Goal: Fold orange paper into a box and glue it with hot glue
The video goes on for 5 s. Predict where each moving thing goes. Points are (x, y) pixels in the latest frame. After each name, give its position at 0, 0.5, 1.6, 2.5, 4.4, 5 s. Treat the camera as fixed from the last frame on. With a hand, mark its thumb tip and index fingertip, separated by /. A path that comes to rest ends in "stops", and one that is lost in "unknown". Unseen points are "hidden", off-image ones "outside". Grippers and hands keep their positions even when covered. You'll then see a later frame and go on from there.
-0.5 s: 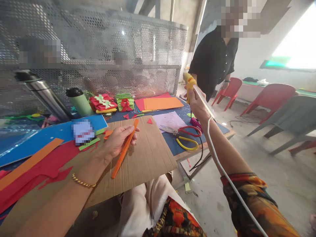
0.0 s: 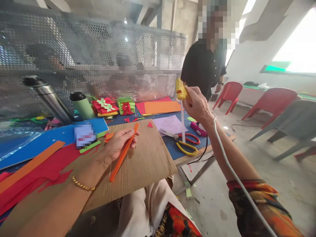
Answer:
yellow hot glue gun: (181, 90) hidden hidden (149, 118) hidden (152, 113)
left hand: (139, 130)/(139, 135) (140, 130)/(140, 135) (134, 127)/(137, 132) (127, 122)/(131, 129) (126, 124)/(132, 130) (131, 126)/(133, 131)

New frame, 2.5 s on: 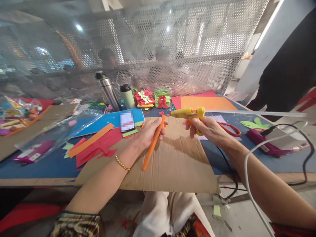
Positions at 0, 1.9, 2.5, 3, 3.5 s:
yellow hot glue gun: (190, 115) hidden (195, 110) (196, 109) (187, 113)
folded orange paper strip: (154, 143) (152, 145) (152, 146) (154, 153) (157, 155)
left hand: (163, 116)/(166, 124) (162, 117)/(167, 125) (167, 121)/(168, 126) (175, 128)/(174, 134) (180, 134)/(180, 139)

